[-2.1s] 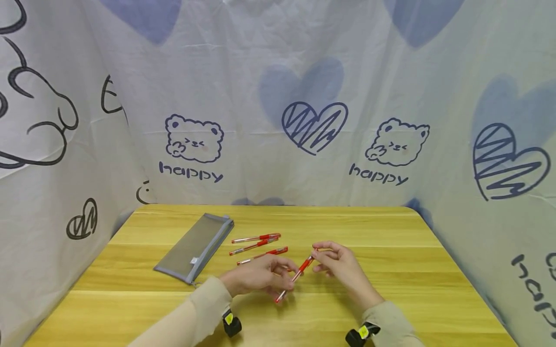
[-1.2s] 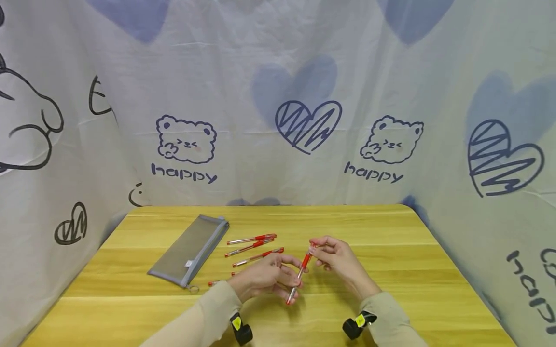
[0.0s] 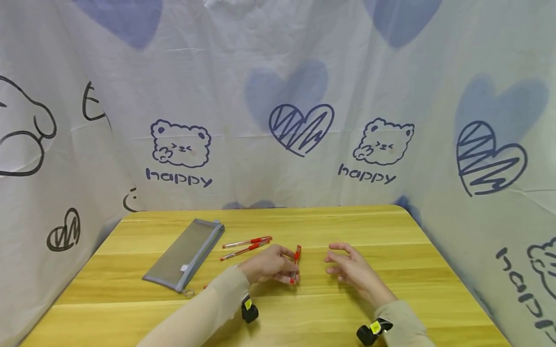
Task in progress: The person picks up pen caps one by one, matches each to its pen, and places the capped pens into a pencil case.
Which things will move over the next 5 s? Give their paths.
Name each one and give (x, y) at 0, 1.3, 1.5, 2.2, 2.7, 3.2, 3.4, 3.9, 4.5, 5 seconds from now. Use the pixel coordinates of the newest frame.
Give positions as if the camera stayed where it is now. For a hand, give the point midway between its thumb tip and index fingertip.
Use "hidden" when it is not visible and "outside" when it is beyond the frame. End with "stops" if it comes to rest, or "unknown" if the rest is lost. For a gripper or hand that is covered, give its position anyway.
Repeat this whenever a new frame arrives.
left hand: (294, 257) (280, 243) (277, 242) (265, 242) (250, 245) (231, 245) (221, 244) (199, 245) (197, 248) (198, 250)
right hand: (324, 245) (328, 248) (327, 248) (325, 246) (326, 247) (320, 248) (318, 249) (313, 249) (310, 250) (309, 252)

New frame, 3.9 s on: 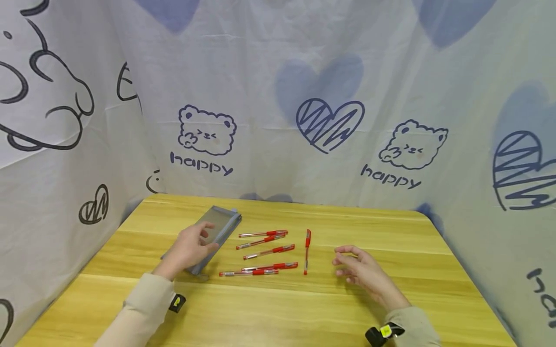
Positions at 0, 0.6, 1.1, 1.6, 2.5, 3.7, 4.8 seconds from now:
left hand: (219, 233) (215, 236) (216, 238) (212, 238) (205, 233) stops
right hand: (331, 248) (327, 249) (326, 250) (321, 252) (301, 240) stops

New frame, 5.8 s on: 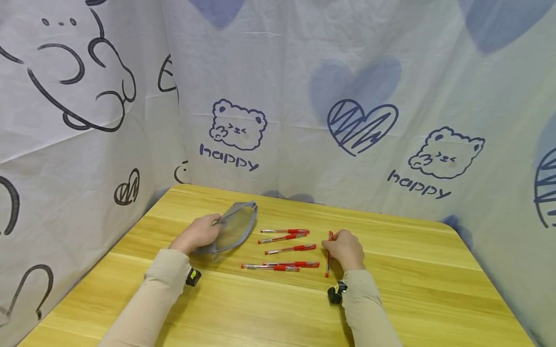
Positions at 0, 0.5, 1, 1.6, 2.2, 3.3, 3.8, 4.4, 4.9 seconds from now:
red capped pen: (329, 254) (331, 255) (319, 249) (286, 235) (266, 231) (234, 238) stops
right hand: (324, 241) (326, 237) (318, 230) (288, 216) (270, 212) (251, 214) (260, 210) (283, 211) (291, 222)

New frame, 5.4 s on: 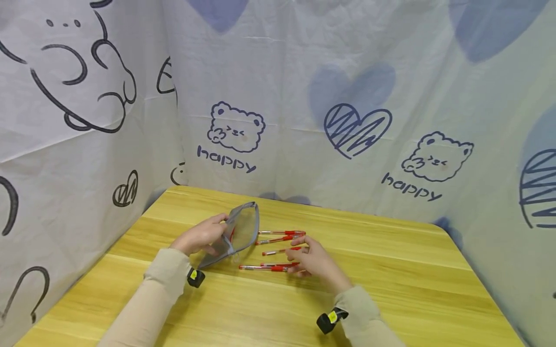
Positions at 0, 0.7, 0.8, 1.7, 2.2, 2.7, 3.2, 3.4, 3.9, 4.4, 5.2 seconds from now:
red capped pen: (268, 268) (266, 269) (266, 269) (294, 280) (311, 273) (315, 265) (321, 263) (325, 265) (328, 263) (326, 250) (282, 228)
right hand: (286, 243) (272, 257) (272, 257) (298, 260) (312, 257) (317, 252) (323, 245) (325, 244) (325, 243) (328, 233) (292, 214)

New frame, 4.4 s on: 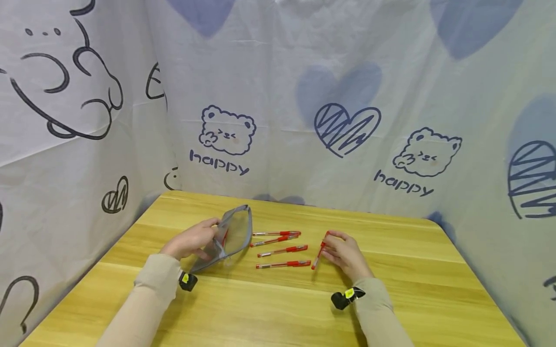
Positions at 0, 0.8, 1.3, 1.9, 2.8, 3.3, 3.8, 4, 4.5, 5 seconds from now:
red capped pen: (321, 250) (275, 229) (249, 229) (239, 231) hidden hidden hidden hidden hidden hidden
right hand: (322, 232) (285, 214) (260, 211) (247, 217) (259, 220) (271, 226) (280, 232) (285, 235) (296, 243) (302, 248)

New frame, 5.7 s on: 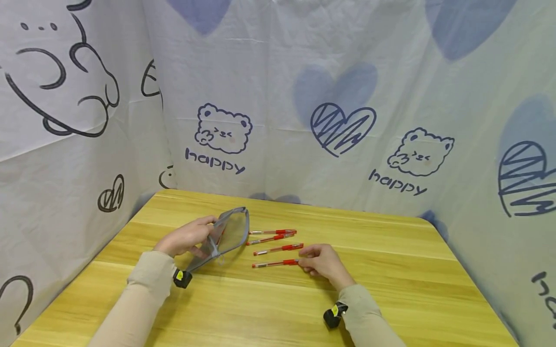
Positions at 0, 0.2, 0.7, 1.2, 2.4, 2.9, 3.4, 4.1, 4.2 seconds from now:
red capped pen: (280, 263) (280, 263) (281, 260) (285, 257) (285, 248) (273, 239) (258, 231) (242, 231) (240, 231)
right hand: (296, 254) (295, 256) (295, 259) (295, 252) (296, 228) (287, 221) (273, 213) (254, 212) (252, 213)

